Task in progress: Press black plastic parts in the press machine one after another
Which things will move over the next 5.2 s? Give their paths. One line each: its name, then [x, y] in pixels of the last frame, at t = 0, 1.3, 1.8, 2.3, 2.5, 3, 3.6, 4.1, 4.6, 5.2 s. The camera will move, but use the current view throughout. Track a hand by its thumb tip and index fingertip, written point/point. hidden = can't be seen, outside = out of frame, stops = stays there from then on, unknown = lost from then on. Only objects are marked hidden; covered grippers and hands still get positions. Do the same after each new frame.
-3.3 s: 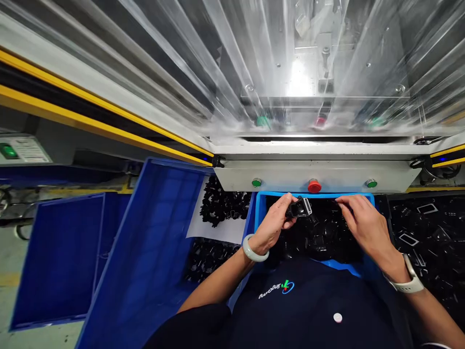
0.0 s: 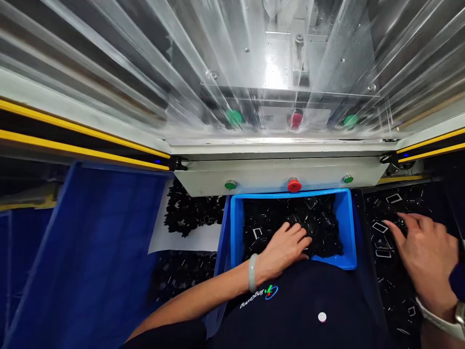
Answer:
black plastic part: hidden hidden outside [372, 152] [371, 181] [358, 184] hidden hidden hidden hidden
black plastic part: hidden [292, 197] [233, 15] outside outside hidden hidden hidden hidden outside
black plastic part: hidden hidden hidden hidden hidden hidden hidden [297, 213] [297, 216] [268, 107]
left hand: [308, 255]/[309, 243] [291, 200]/[293, 193] [247, 16]/[241, 19] outside [253, 87]/[253, 76] [230, 182]/[230, 171] [327, 224]/[327, 224] [290, 204]/[297, 207] [297, 203]/[298, 210] [273, 110]/[265, 108]
right hand: [387, 221]/[390, 215] [299, 202]/[301, 201] outside [353, 147]/[358, 144] [355, 174]/[356, 168] [355, 178]/[347, 177] [348, 212]/[341, 206] [337, 211]/[324, 201] [317, 216]/[299, 209] outside

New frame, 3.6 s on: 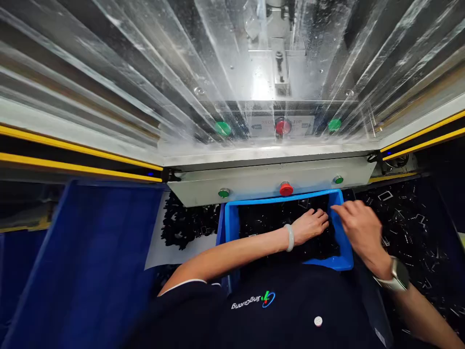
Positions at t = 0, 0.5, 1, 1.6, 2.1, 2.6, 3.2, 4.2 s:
black plastic part: hidden hidden hidden outside [338, 97] hidden hidden hidden
black plastic part: hidden [289, 216] [288, 218] [253, 117] [263, 59] [272, 4] hidden hidden
left hand: [323, 226]/[323, 226] [283, 208]/[290, 210] [288, 206]/[291, 213] [258, 120]/[251, 118] unknown
right hand: [342, 212]/[335, 207] [329, 212]/[316, 202] [308, 218]/[289, 211] [262, 8]/outside [323, 109]/[345, 96] [344, 182]/[343, 177] unknown

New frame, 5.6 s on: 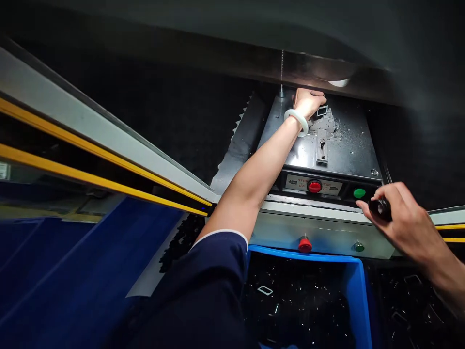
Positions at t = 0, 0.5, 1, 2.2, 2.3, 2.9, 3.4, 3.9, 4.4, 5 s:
black plastic part: [380, 207] [382, 263] [376, 257] hidden hidden hidden hidden hidden hidden hidden
black plastic part: hidden hidden hidden hidden hidden hidden hidden [324, 105] [392, 245] [366, 254]
black plastic part: hidden hidden hidden hidden hidden [295, 280] [300, 271] [294, 138] [308, 126] [322, 113]
right hand: [358, 204]/[370, 194] [360, 255]/[370, 261] [358, 249]/[361, 246] unknown

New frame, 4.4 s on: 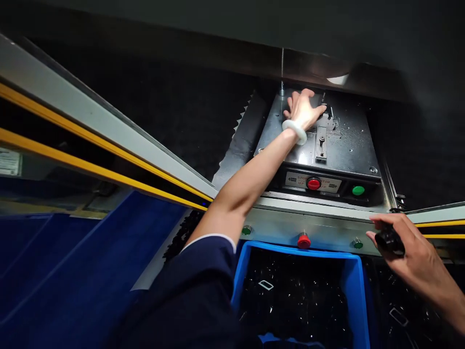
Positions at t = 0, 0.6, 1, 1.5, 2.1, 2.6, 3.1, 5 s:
black plastic part: [389, 240] [365, 251] hidden hidden hidden hidden hidden hidden
black plastic part: [307, 124] [321, 111] [321, 111] [321, 111] [321, 111] [321, 111] [321, 111] [372, 249]
black plastic part: hidden hidden hidden hidden [285, 280] [298, 270] [305, 227] [322, 114]
right hand: [372, 234]/[373, 224] [364, 248]/[358, 244] [421, 281]/[437, 275] [303, 278]/[306, 269] [324, 271]/[321, 267] [306, 269]/[305, 265] [313, 229]/[313, 227] [370, 248]/[364, 243]

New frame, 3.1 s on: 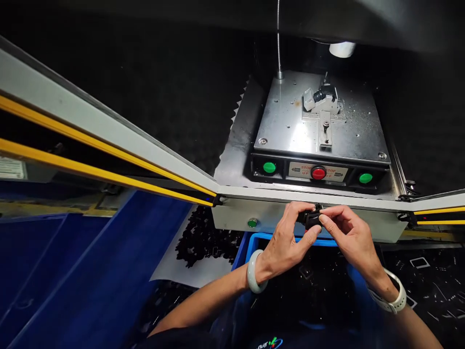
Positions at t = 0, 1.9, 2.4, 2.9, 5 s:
black plastic part: [325, 93] [379, 237] hidden hidden hidden
black plastic part: [312, 218] [326, 97] hidden hidden [407, 218]
left hand: [316, 230]/[317, 212] [259, 223]/[261, 213] [259, 252]/[262, 247] [263, 329]/[273, 331] [321, 97]/[317, 94]
right hand: [320, 220]/[320, 218] [378, 236]/[371, 231] unknown

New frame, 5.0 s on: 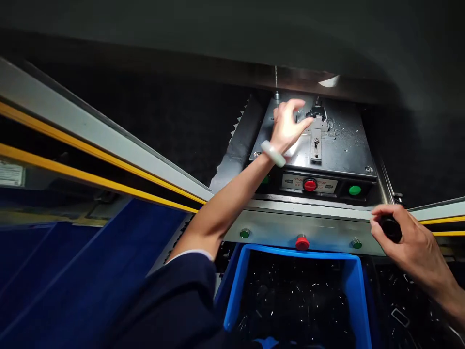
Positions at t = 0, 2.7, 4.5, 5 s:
white paper sheet: hidden [196, 275] [146, 307] outside
pile of black plastic parts: hidden [203, 250] [163, 279] [121, 322]
left hand: [310, 116]/[307, 113] [199, 308]/[205, 306] [157, 315]/[165, 303] outside/[114, 337]

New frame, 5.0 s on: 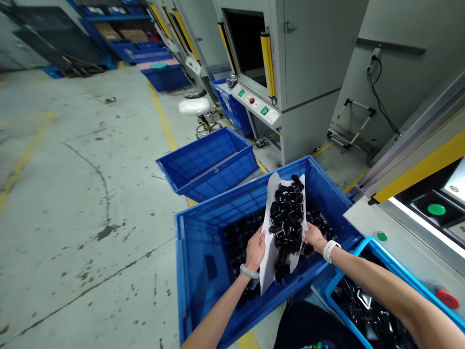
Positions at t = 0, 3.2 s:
pile of black plastic parts: [287, 221] outside
left hand: [265, 230]/[267, 223] outside

